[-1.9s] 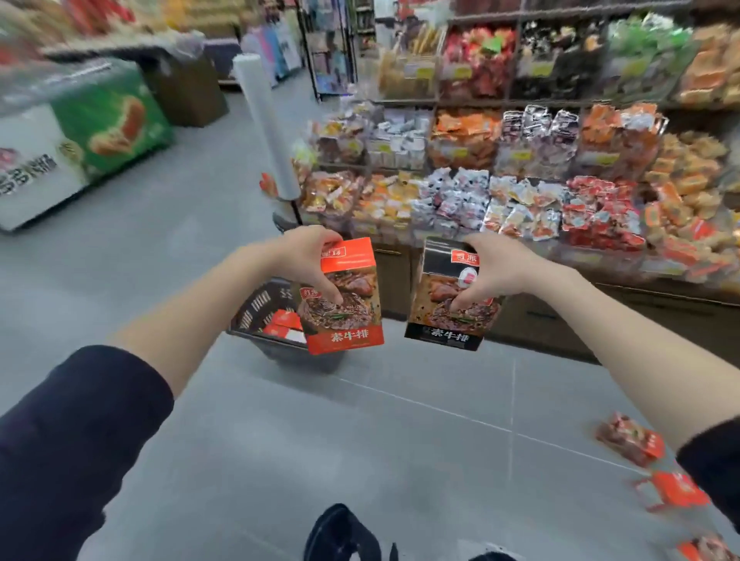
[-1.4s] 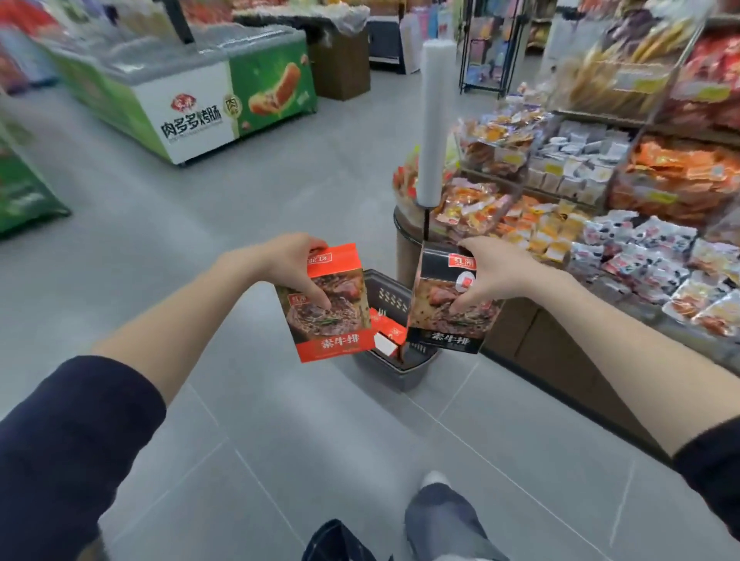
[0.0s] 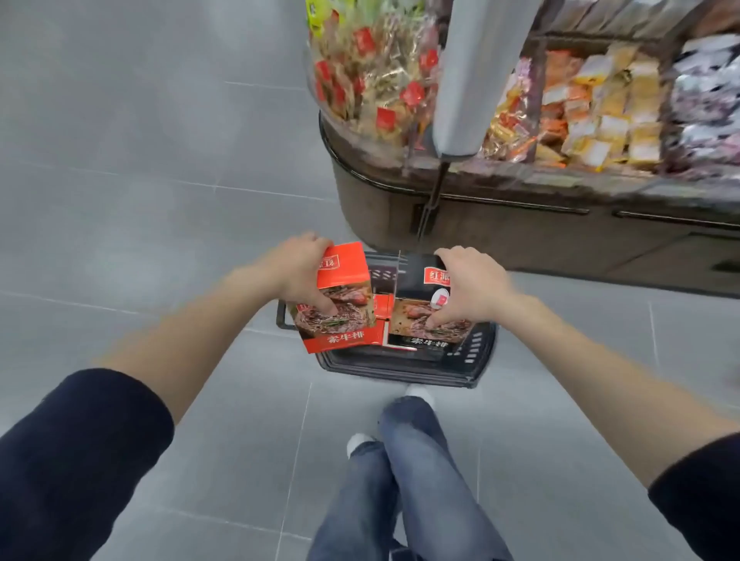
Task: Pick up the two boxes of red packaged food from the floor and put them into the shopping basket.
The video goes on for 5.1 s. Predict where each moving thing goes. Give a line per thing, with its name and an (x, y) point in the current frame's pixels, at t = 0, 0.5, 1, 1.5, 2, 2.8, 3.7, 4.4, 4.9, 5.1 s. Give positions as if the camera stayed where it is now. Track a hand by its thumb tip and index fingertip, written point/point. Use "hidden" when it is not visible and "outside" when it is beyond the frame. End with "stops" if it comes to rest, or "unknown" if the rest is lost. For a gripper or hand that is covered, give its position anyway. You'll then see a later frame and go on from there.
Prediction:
red food box: (339, 298) (367, 290) (371, 288) (374, 291) (375, 289) (375, 289) hidden hidden hidden hidden
black food box: (428, 301) (408, 296) (405, 292) (406, 294) (408, 297) (408, 297) hidden hidden hidden hidden
left hand: (341, 313)/(331, 244) (362, 308)/(364, 264) (372, 305)/(372, 271) (369, 309)/(373, 271) (365, 277)/(372, 242) outside outside outside outside outside
right hand: (421, 323)/(435, 258) (407, 312)/(415, 275) (404, 308)/(410, 277) (406, 308)/(411, 273) (429, 297)/(436, 262) outside unknown

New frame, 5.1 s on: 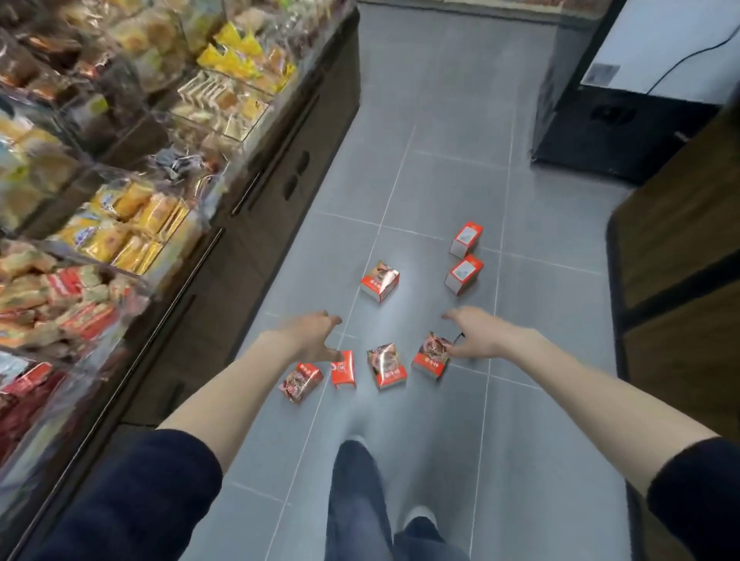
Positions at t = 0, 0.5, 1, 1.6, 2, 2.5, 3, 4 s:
red food box: (386, 365) (386, 365) (386, 365) (390, 369) (393, 373) (387, 357) (390, 352) (373, 283)
red food box: (342, 369) (342, 369) (342, 369) (342, 369) (342, 369) (342, 366) (339, 368) (281, 318)
left hand: (343, 353)/(338, 315) (352, 332)/(349, 312) (379, 364)/(373, 336) (387, 383)/(377, 358) (389, 380)/(383, 361) (358, 364)/(327, 359) (353, 365)/(323, 369) (286, 322)/(260, 298)
right hand: (445, 350)/(444, 311) (406, 302)/(408, 280) (399, 353)/(400, 335) (386, 363)/(382, 342) (386, 375)/(383, 358) (382, 359)/(386, 340) (384, 355)/(389, 335) (366, 300)/(367, 260)

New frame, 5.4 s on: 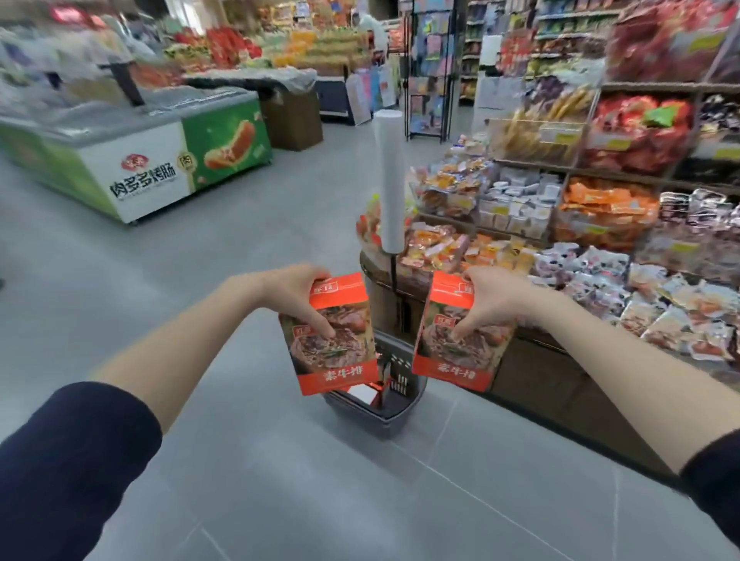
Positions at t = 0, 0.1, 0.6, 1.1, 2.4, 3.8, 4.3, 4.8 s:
red food box: (462, 332) (432, 320) (361, 267) (343, 264) (357, 359) (355, 362) (355, 362) hidden
red food box: (332, 334) (313, 328) (292, 276) (298, 269) (340, 349) (331, 350) (331, 350) hidden
left hand: (337, 332)/(335, 292) (316, 327)/(316, 291) (295, 275)/(293, 253) (298, 270)/(304, 254) (332, 360)/(349, 343) (346, 295)/(359, 291) (363, 266)/(393, 263) (468, 384)/(527, 381)
right hand: (442, 334)/(459, 286) (415, 325)/(430, 283) (351, 274)/(355, 249) (337, 273)/(346, 254) (348, 372)/(367, 358) (369, 325)/(392, 322) (372, 328)/(418, 332) outside

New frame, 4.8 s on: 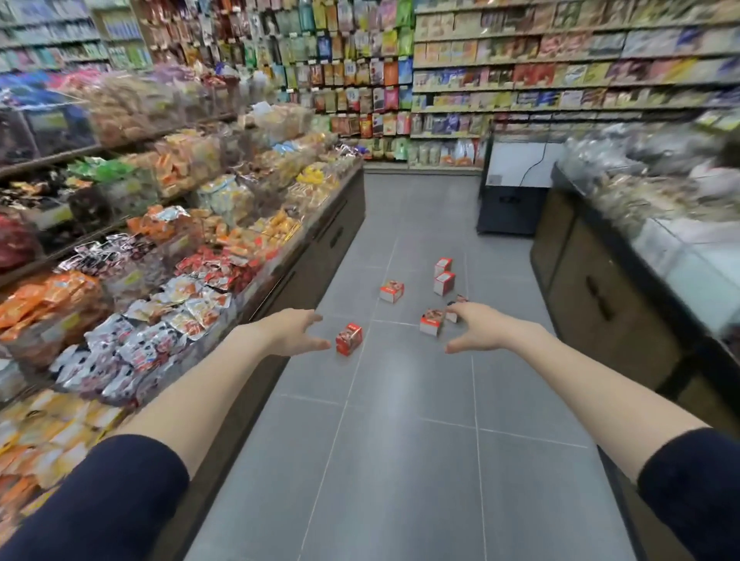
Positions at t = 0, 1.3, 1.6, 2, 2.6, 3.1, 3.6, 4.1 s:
left hand: (332, 343)/(320, 315) (411, 209)/(410, 201) (418, 208)/(418, 202) (423, 219)/(422, 214) (425, 253)/(428, 249) (427, 306)/(432, 296) (427, 318)/(431, 311) (422, 325)/(426, 311)
right hand: (442, 350)/(449, 312) (462, 215)/(470, 206) (463, 208)/(468, 204) (460, 210)/(464, 209) (457, 242)/(461, 243) (445, 295)/(447, 294) (438, 308)/(439, 305) (429, 315)/(431, 314)

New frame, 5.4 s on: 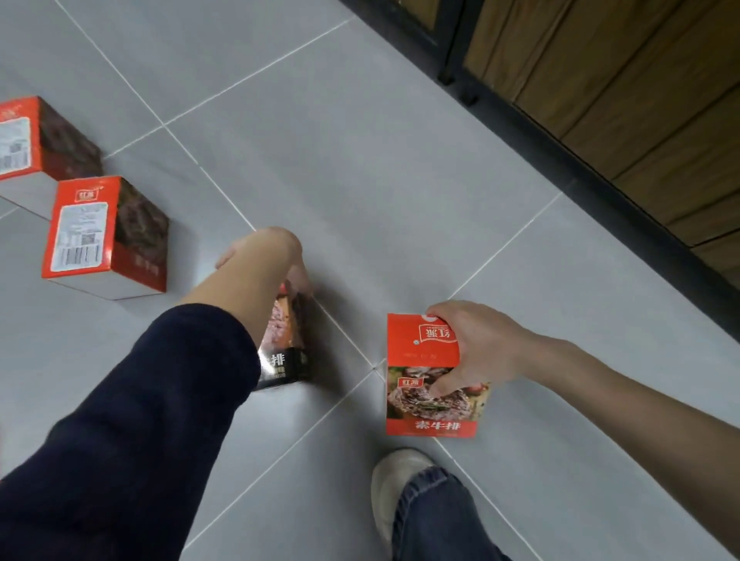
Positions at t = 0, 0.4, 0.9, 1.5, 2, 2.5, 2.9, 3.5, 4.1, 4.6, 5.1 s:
red food box: (434, 376) (432, 369) (400, 357) (303, 390) hidden hidden hidden hidden hidden hidden hidden
black food box: (281, 335) (288, 345) (239, 363) (161, 459) hidden hidden hidden hidden hidden hidden hidden
left hand: (310, 298)/(265, 291) (313, 322)/(263, 296) (276, 341)/(236, 327) (145, 461)/(141, 418) unknown
right hand: (422, 394)/(424, 328) (420, 383)/(418, 313) (388, 376)/(391, 312) (289, 416)/(284, 341) unknown

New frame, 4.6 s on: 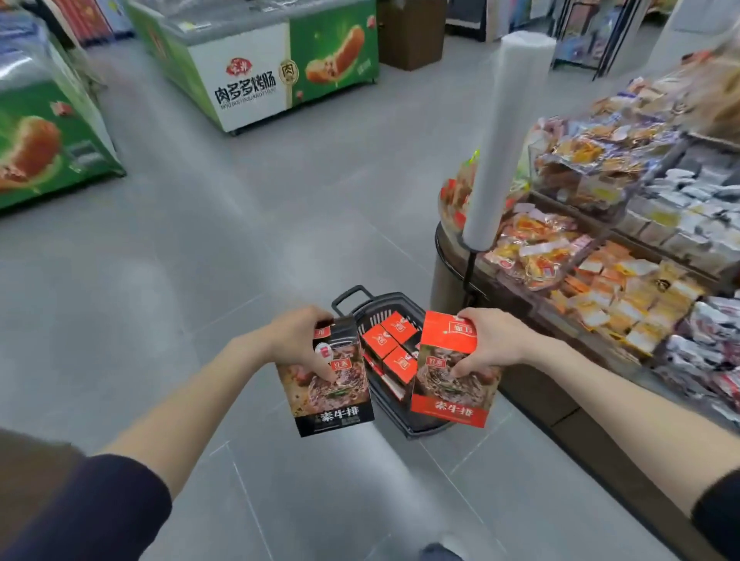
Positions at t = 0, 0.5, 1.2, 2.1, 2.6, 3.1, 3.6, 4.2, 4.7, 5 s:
red food box: (456, 369) (438, 365) (457, 408) (447, 414) (429, 414) stops
black food box: (326, 377) (364, 313) (410, 339) (412, 339) (431, 361) (442, 357) (444, 372) (441, 375) (437, 370) (437, 370)
left hand: (337, 377)/(338, 332) (372, 319)/(374, 288) (415, 343)/(412, 325) (417, 347)/(419, 328) (421, 374)/(438, 353) (428, 369)/(448, 347) (395, 373)/(399, 366) (391, 375)/(395, 369) (436, 330)/(443, 328) (471, 350)/(511, 345)
right hand: (447, 373)/(452, 323) (417, 333)/(445, 332) (435, 372)/(458, 394) (435, 386)/(451, 394) (422, 363)/(448, 334) (434, 369)/(462, 356) (433, 372)/(458, 385) (423, 377)/(456, 392) (450, 382)/(473, 388) (485, 405)/(537, 415)

